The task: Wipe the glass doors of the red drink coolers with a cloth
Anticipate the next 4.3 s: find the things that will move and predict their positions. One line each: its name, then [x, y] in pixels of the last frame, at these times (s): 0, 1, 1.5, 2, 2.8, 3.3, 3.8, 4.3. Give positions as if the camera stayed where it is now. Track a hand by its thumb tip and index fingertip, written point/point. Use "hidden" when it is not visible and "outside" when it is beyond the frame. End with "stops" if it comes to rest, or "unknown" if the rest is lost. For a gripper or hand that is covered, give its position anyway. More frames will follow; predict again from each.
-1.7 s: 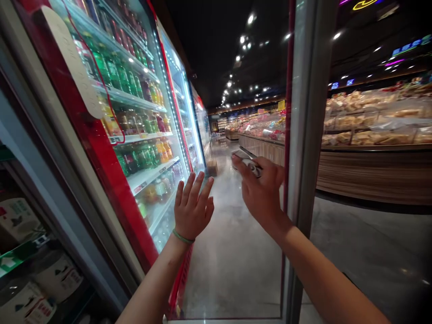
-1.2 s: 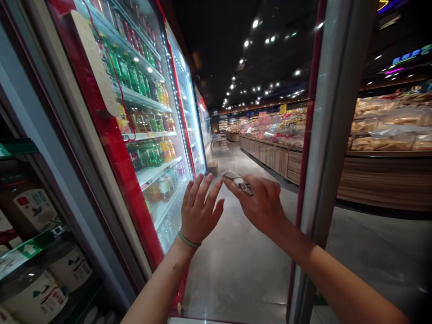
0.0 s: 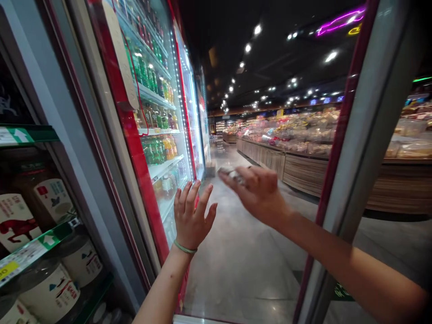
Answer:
small white cloth: [232, 176] [193, 180] [184, 164] [170, 152] [137, 176] [140, 156] [148, 189] [201, 191]
left hand: [212, 203]/[210, 187] [184, 209]/[173, 192] [180, 212]/[169, 194] [175, 214]/[163, 196] [169, 219]/[155, 201] [170, 229]/[160, 212] [171, 232]/[159, 215] [174, 231]/[163, 213]
right hand: [242, 179]/[228, 171] [206, 181]/[190, 175] [197, 176]/[175, 170] [182, 171]/[161, 167] [148, 169]/[131, 170] [150, 183]/[133, 181] [158, 205]/[139, 202] [212, 205]/[188, 198]

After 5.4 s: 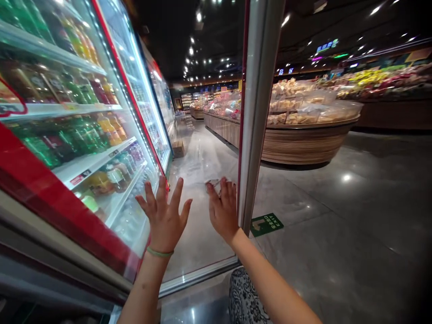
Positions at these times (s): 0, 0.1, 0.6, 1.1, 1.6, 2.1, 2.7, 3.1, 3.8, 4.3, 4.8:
small white cloth: [216, 184] [218, 177] [223, 183] [202, 180] [205, 181] [172, 180] [150, 193] [146, 194] [137, 199] [108, 180] [103, 197]
left hand: [189, 200]/[182, 180] [189, 199]/[182, 180] [187, 195]/[181, 176] [184, 192]/[180, 175] [170, 195]/[170, 178] [155, 203]/[141, 185] [135, 213]/[115, 196] [134, 215]/[113, 198] [130, 220]/[103, 206] [126, 225]/[83, 214] [120, 227]/[69, 220]
right hand: [219, 194]/[215, 180] [218, 195]/[213, 181] [218, 194]/[214, 183] [208, 191]/[198, 184] [203, 190]/[193, 181] [181, 191]/[162, 182] [160, 197]/[133, 192] [155, 199]/[126, 195] [145, 204]/[113, 203] [127, 201]/[93, 203] [118, 209]/[79, 218]

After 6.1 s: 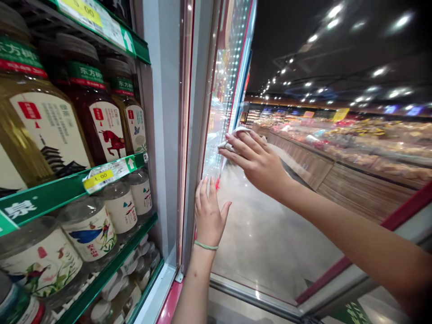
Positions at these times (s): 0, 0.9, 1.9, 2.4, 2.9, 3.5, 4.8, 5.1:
small white cloth: [236, 139] [221, 182] [292, 183] [339, 201] [333, 239] [312, 243] [299, 256] [298, 256]
left hand: [228, 200]/[214, 177] [213, 220]/[213, 200] [235, 230]/[238, 208] [280, 236]/[291, 212] [286, 228]/[298, 205] [282, 219]/[293, 198] [268, 251]/[277, 237] [265, 261]/[276, 249]
right hand: [237, 166]/[217, 158] [223, 195]/[205, 187] [268, 203]/[273, 187] [317, 219]/[337, 203] [322, 252]/[321, 235] [318, 251]/[313, 243] [305, 251]/[309, 250] [301, 252]/[304, 253]

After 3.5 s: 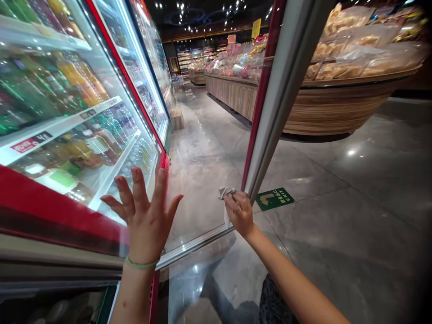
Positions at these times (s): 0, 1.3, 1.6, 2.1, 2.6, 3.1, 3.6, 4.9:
small white cloth: [226, 193] [228, 202] [228, 202] [223, 203] [224, 208] [215, 204] [217, 194] [190, 169]
left hand: [178, 196]/[162, 172] [199, 218]/[197, 205] [204, 224]/[207, 210] [203, 226]/[206, 210] [203, 225]/[205, 209] [191, 222]/[191, 209] [182, 222]/[174, 212] [156, 232]/[134, 226]
right hand: [233, 197]/[226, 194] [232, 196]/[235, 193] [230, 198]/[233, 196] [226, 201]/[230, 198] [226, 202]/[227, 198] [219, 201]/[216, 193] [214, 197]/[216, 187] [182, 191]/[176, 180]

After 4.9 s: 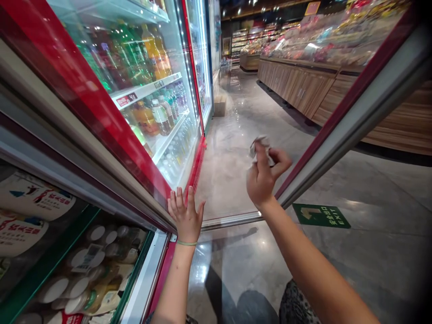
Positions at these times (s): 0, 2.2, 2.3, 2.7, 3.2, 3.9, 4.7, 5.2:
small white cloth: [259, 148] [225, 178] [232, 183] [254, 201] [254, 201] [266, 204] [244, 214] [227, 215]
left hand: [203, 201]/[190, 188] [193, 208]/[191, 194] [198, 207]/[198, 194] [214, 211]/[219, 198] [225, 214]/[235, 201] [227, 213]/[236, 200] [217, 217]/[229, 205] [202, 212]/[209, 201]
right hand: [244, 169]/[239, 157] [218, 185]/[215, 180] unknown

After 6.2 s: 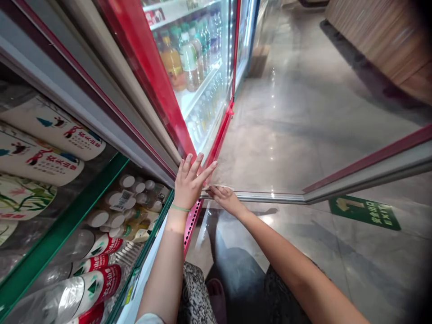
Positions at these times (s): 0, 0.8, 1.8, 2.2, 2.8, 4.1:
small white cloth: [216, 189] [243, 196] [277, 186] [314, 180] [270, 181] [222, 193]
left hand: [199, 176]/[213, 164] [219, 177]/[227, 160] [236, 189]/[243, 172] [240, 197]/[253, 182] [234, 194]/[247, 182] [198, 188]/[212, 175]
right hand: [212, 192]/[205, 189] [242, 202]/[233, 199] [274, 193]/[266, 190] [309, 189]/[298, 181] [272, 187]/[269, 177] [225, 199]/[216, 197]

